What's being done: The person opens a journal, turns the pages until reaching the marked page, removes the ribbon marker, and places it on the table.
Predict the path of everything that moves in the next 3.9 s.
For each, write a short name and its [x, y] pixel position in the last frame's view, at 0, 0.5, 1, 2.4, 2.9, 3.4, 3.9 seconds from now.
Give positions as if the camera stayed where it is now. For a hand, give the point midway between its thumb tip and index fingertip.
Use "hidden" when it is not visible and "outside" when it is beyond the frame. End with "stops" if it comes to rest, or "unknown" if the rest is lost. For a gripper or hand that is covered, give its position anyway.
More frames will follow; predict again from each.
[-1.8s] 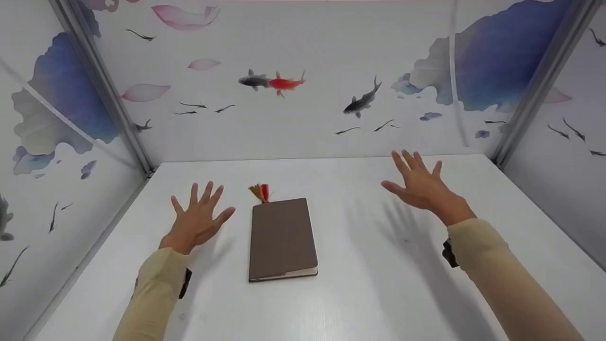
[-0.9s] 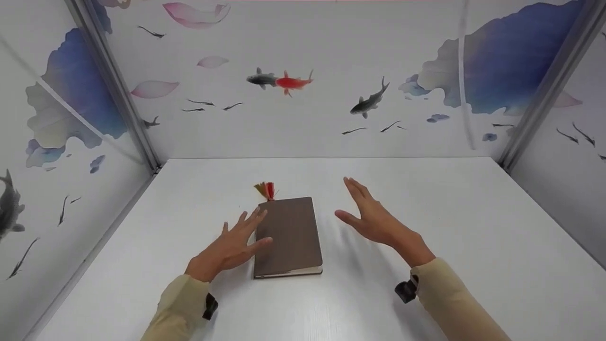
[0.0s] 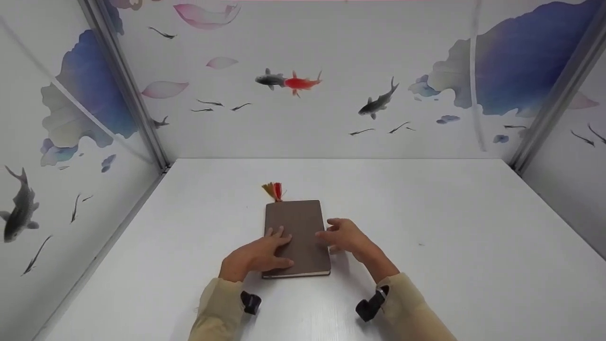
brown journal: [296, 238] [297, 238] [295, 236] [292, 236] [280, 236] [267, 237] [263, 238]
left hand: [298, 250] [297, 250] [298, 253] [277, 233] [249, 227] [249, 243] [262, 245]
right hand: [327, 228] [324, 230] [323, 225] [304, 230] [303, 253] [306, 256] [305, 260]

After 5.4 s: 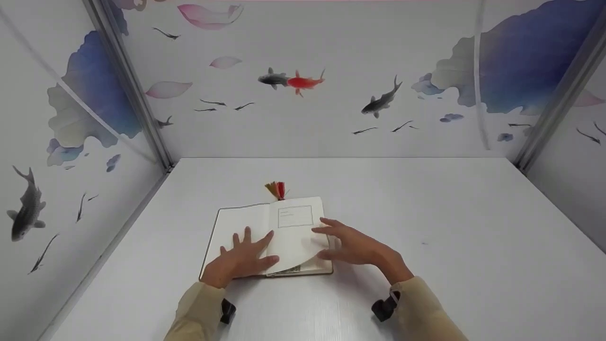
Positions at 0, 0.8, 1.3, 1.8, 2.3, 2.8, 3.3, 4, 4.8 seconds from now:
yellow bookmark with pink tassel: [290, 270] [290, 270] [290, 270] [290, 270] [290, 270] [290, 270] [290, 270] [290, 270] [283, 237]
left hand: [280, 245] [279, 244] [273, 248] [262, 248] [217, 220] [217, 212] [229, 239] [260, 244] [274, 244]
right hand: [319, 243] [324, 214] [318, 218] [301, 216] [277, 230] [269, 249] [271, 252] [276, 251] [295, 228]

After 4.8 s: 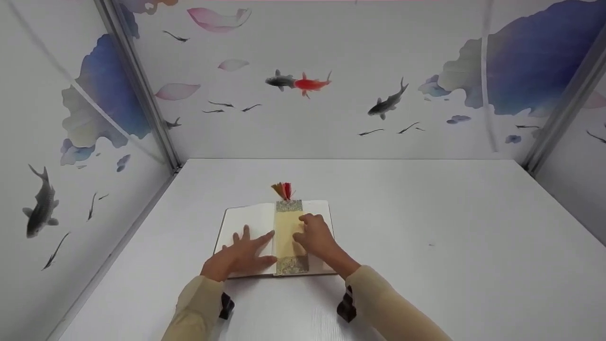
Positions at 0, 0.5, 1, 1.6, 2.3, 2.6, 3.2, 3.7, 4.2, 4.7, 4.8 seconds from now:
yellow bookmark with pink tassel: [291, 237] [289, 237] [301, 219] [372, 175] [393, 224] [395, 231] stops
right hand: [301, 228] [304, 234] [316, 208] [387, 173] [407, 216] [410, 228] [409, 231] [363, 225] [321, 246] [306, 256] [304, 257]

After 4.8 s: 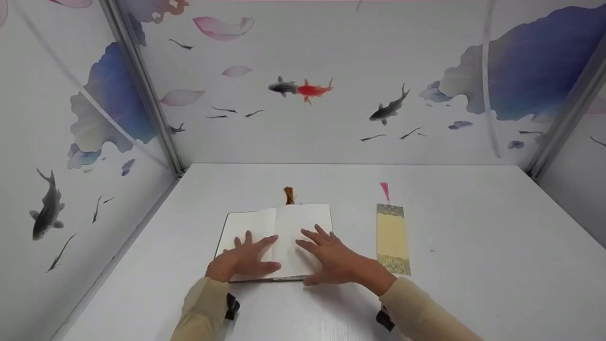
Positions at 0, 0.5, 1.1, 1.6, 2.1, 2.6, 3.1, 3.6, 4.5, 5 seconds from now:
yellow bookmark with dark brown tassel: hidden hidden hidden [295, 272] [295, 272] [295, 272] [295, 272] [295, 272] [295, 272] [290, 241]
left hand: [283, 251] [283, 250] [280, 253] [280, 253] [279, 254] [267, 260] [236, 232] [216, 222] [269, 249] [272, 246]
right hand: [305, 262] [306, 266] [319, 257] [330, 222] [324, 228] [309, 213] [280, 235] [276, 253] [278, 253] [286, 241]

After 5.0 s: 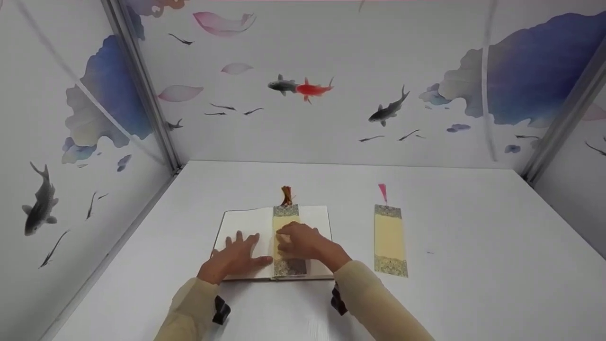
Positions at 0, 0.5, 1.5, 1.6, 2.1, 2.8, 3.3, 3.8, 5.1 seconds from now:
yellow bookmark with dark brown tassel: [288, 241] [285, 241] [306, 207] [311, 205] [402, 187] [419, 201] [429, 239] [429, 245] [427, 246]
right hand: [284, 241] [298, 235] [317, 199] [321, 196] [414, 180] [433, 196] [441, 231] [438, 240] [335, 232]

